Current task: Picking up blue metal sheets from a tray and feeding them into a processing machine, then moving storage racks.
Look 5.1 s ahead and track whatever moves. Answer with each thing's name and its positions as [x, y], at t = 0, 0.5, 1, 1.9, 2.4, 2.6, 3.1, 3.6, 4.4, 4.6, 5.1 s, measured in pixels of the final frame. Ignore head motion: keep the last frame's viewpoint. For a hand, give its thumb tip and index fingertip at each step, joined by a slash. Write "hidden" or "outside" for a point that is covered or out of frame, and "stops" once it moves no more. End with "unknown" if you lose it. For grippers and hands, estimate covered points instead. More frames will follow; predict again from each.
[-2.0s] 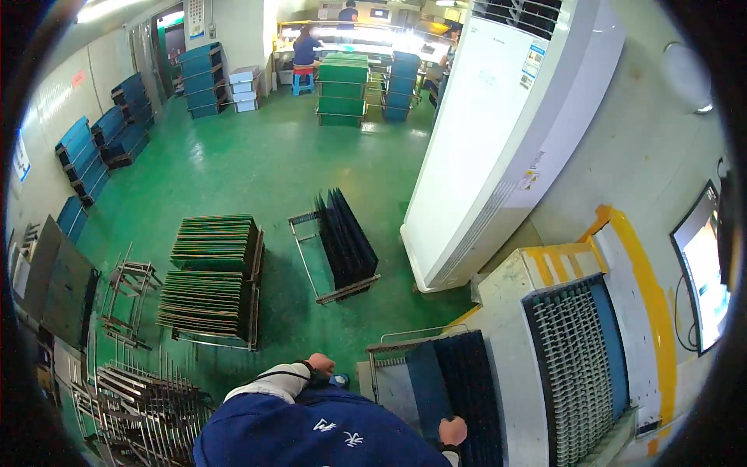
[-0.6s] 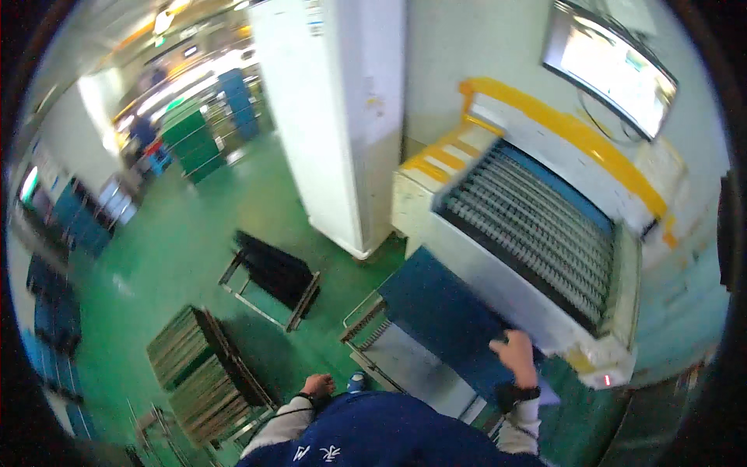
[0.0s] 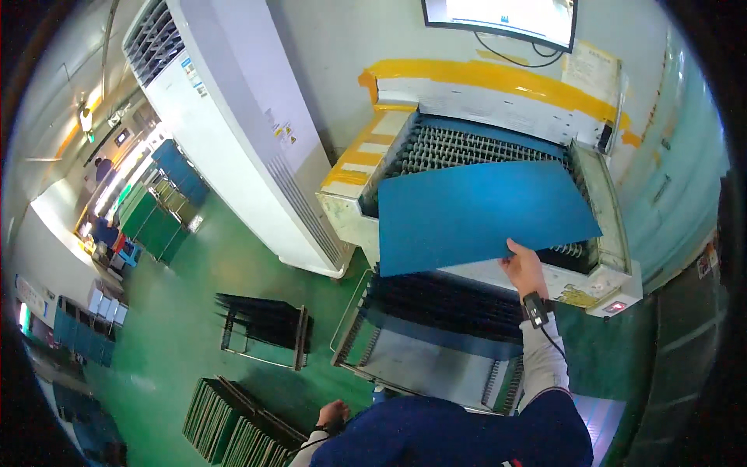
blue metal sheet: [484, 216] [488, 180] [475, 152] stops
blue metal sheet: hidden hidden hidden [389, 343] [394, 341] [392, 338] [441, 252] [459, 228] [462, 217] [461, 218] [455, 210]
left hand: [338, 401]/[342, 404] [341, 417]/[341, 417] [348, 412]/[346, 413] [337, 400]/[337, 403] [329, 408]/[331, 411] [331, 402]/[333, 405] [345, 403]/[344, 405] [342, 405]/[342, 405] stops
right hand: [513, 240]/[510, 240] [497, 198]/[493, 202] [475, 225]/[465, 233] [432, 344]/[436, 340] [433, 342]/[436, 334] [437, 341]/[442, 330] [511, 274]/[512, 271] [500, 265]/[495, 270] [493, 255]/[487, 257] [494, 254]/[487, 256] [472, 272]/[466, 280]

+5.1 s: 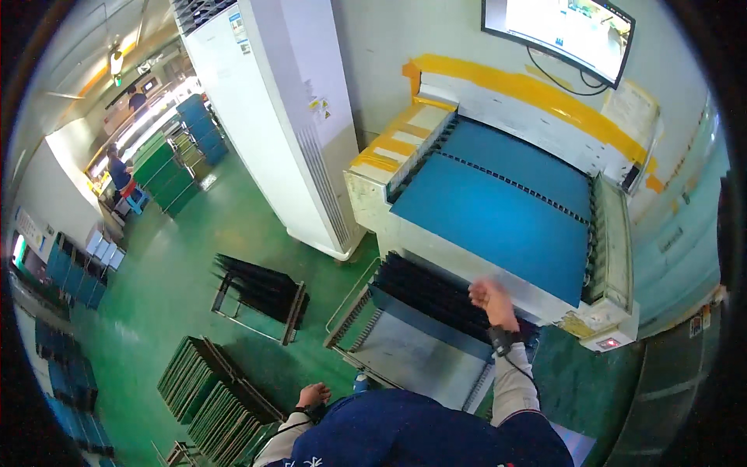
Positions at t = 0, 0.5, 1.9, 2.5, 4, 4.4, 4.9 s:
right hand: [485, 280]/[478, 287] [445, 342]/[452, 339] stops

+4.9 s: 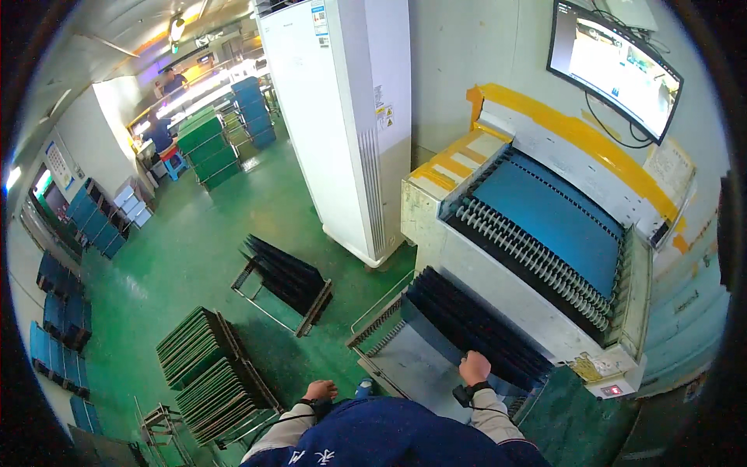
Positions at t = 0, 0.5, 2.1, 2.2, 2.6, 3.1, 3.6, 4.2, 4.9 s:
blue metal sheet: [452, 349] [452, 350] [454, 348] [452, 348] [452, 340] [544, 260] [534, 259] [536, 253] [530, 234]
right hand: [464, 360]/[468, 359] [464, 359]/[468, 360] [468, 358]/[472, 360] [466, 358]/[470, 359] [471, 352]/[476, 350] [561, 313]/[561, 306] [541, 294]/[541, 292] [526, 285]/[514, 287] [498, 303]/[490, 307]

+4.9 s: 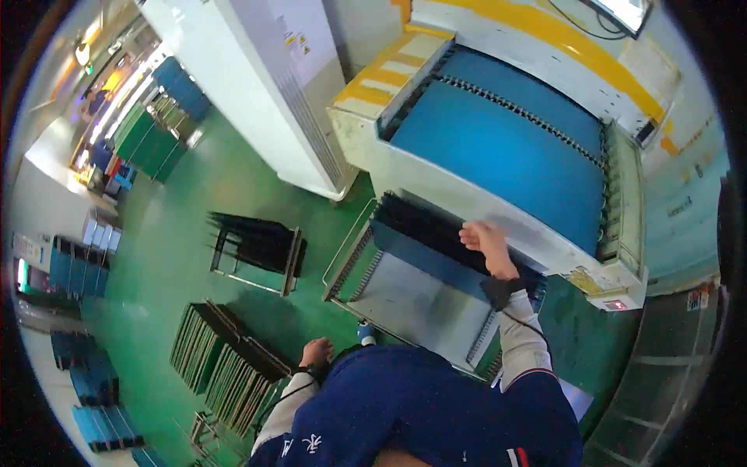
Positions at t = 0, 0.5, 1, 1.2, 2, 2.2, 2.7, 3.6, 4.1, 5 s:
left hand: [324, 341]/[327, 343] [325, 338]/[327, 342] [326, 341]/[328, 343] [328, 339]/[328, 343] [348, 361]/[350, 360] [356, 359]/[359, 363] [350, 356]/[352, 360] [338, 360]/[338, 359] stops
right hand: [474, 223]/[467, 228] [449, 275]/[454, 272] [454, 277]/[458, 272] [457, 272]/[462, 263] [458, 277]/[465, 269] [458, 276]/[468, 268] [457, 277]/[466, 267] [456, 271]/[460, 265] [455, 267]/[458, 259] [456, 266]/[459, 257]

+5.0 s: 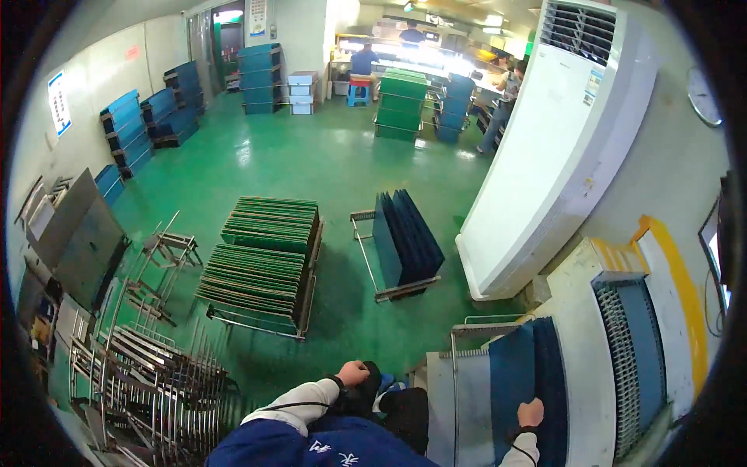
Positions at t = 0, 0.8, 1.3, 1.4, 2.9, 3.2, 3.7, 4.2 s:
left hand: [368, 372]/[366, 373] [363, 370]/[361, 370] [370, 375]/[367, 375] [371, 376]/[368, 376] [375, 388]/[370, 386] [372, 383]/[369, 379] [367, 383]/[364, 381] [365, 380]/[362, 380]
right hand: [527, 405]/[532, 403] [527, 404]/[531, 402] [529, 405]/[533, 403] [529, 406]/[533, 404] [534, 404]/[538, 402] [527, 403]/[530, 401] [525, 406]/[530, 403] [547, 406]/[558, 403]

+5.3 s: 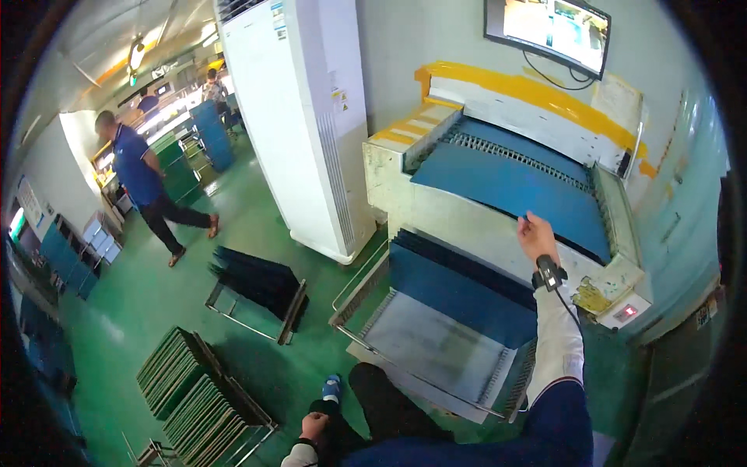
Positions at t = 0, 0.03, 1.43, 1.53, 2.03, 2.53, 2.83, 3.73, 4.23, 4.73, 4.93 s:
blue metal sheet: [514, 195] [515, 193] [515, 176] stops
blue metal sheet: [458, 294] [458, 294] [458, 294] [458, 294] [441, 297] [435, 306] [436, 305] [432, 306] stops
right hand: [529, 214]/[528, 218] [528, 210]/[527, 214] [498, 237]/[502, 224] [479, 263]/[482, 249] [462, 308]/[464, 292] [472, 301]/[476, 293] stops

